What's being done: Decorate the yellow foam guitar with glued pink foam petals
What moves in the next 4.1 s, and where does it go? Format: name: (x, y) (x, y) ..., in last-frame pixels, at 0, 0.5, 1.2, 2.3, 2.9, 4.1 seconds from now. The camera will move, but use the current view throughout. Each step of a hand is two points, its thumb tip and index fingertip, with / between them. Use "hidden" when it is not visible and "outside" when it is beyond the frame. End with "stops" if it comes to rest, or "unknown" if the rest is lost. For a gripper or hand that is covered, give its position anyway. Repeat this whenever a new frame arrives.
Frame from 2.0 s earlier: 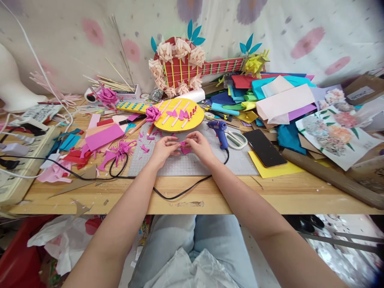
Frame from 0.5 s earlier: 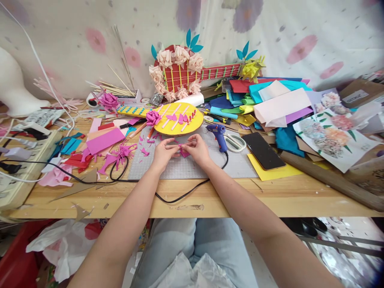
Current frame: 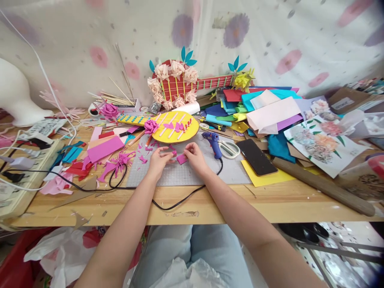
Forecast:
left hand: (175, 153)/(168, 149) (174, 153)/(168, 149) (174, 153)/(167, 144) (164, 152)/(161, 150) (146, 149)/(140, 146) (143, 139)/(143, 148)
right hand: (182, 150)/(187, 149) (179, 151)/(186, 146) (175, 152)/(182, 147) (179, 151)/(188, 147) (181, 150)/(190, 147) (174, 158)/(172, 159)

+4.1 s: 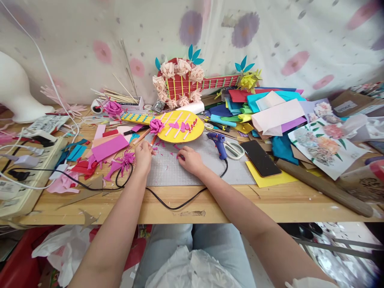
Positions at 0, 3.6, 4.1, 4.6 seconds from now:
right hand: (180, 157)/(177, 158) (211, 145)/(211, 145) stops

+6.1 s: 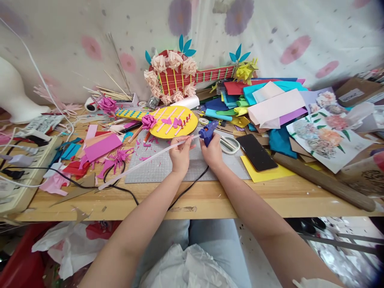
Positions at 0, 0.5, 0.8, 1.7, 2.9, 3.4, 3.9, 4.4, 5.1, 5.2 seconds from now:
long translucent glue stick: (149, 161) (162, 176) (175, 180) (290, 182) (283, 171) (280, 175) (279, 173) stops
left hand: (191, 137)/(186, 139) (197, 140)/(194, 140) (207, 141)/(201, 132) (157, 143)/(157, 146) (146, 138)/(148, 145) (156, 145)/(154, 138) stops
right hand: (201, 140)/(209, 133) (201, 139)/(208, 133) (203, 135)/(208, 134) (207, 136)/(208, 137) (205, 146)/(210, 142) (205, 150)/(212, 148) (173, 153)/(169, 149) (175, 152)/(167, 147) (162, 143)/(165, 136) (162, 142)/(165, 136)

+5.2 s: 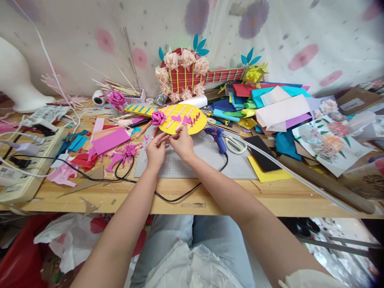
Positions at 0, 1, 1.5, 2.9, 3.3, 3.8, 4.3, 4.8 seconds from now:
blue hot glue gun: (218, 136) (218, 136) (218, 136) (218, 136) (218, 136) (218, 136) (229, 128) (203, 141)
long translucent glue stick: (291, 171) (291, 171) (291, 171) (291, 171) (291, 171) (291, 171) (292, 167) (270, 138)
small pink foam petal: hidden hidden (182, 149) (185, 148) (184, 148) (178, 141) stops
left hand: (166, 141)/(166, 133) (159, 137)/(154, 131) (180, 148)/(179, 148) (185, 147)/(182, 139) (184, 147)/(178, 140) (178, 144)/(172, 137) stops
right hand: (172, 138)/(176, 132) (168, 145)/(170, 142) (191, 147)/(188, 147) (186, 148)/(187, 141) (186, 147)/(186, 141) (222, 143)/(229, 144) (220, 131)/(221, 133) (197, 147)/(200, 151)

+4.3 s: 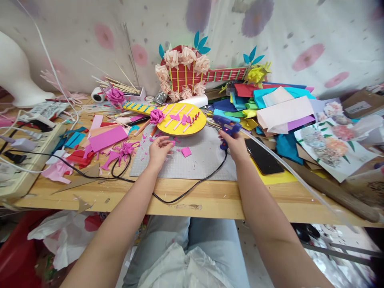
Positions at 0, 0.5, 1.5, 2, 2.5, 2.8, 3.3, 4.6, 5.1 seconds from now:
blue hot glue gun: (229, 128) (201, 141) (197, 142) (198, 142) (200, 142) (198, 141) (198, 141) (248, 124) (216, 131)
long translucent glue stick: (292, 170) (270, 139) (271, 145) (275, 147) (277, 151) (273, 142) (273, 144) (291, 158) (286, 164)
right hand: (219, 132)/(220, 133) (195, 147)/(198, 151) (192, 148)/(193, 148) (193, 147)/(194, 147) (194, 146)/(195, 147) (193, 147)/(194, 146) (193, 146)/(194, 145) (236, 123)/(231, 130) (210, 136)/(216, 136)

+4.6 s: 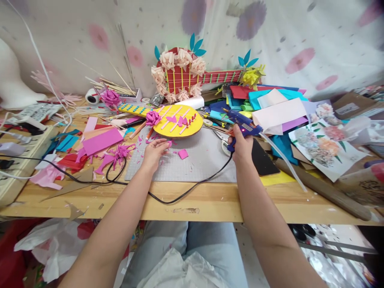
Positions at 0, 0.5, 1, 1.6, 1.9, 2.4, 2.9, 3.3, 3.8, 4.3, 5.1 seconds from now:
blue hot glue gun: (243, 126) (212, 133) (214, 136) stops
right hand: (232, 125)/(227, 132) (207, 137)/(212, 138) (209, 150)/(216, 154) (174, 150)/(179, 139) (172, 150)/(178, 139) (172, 149)/(179, 139) (172, 149)/(179, 141) (173, 148)/(178, 142) (174, 149)/(179, 143) (174, 150)/(180, 144) (174, 152)/(178, 146)

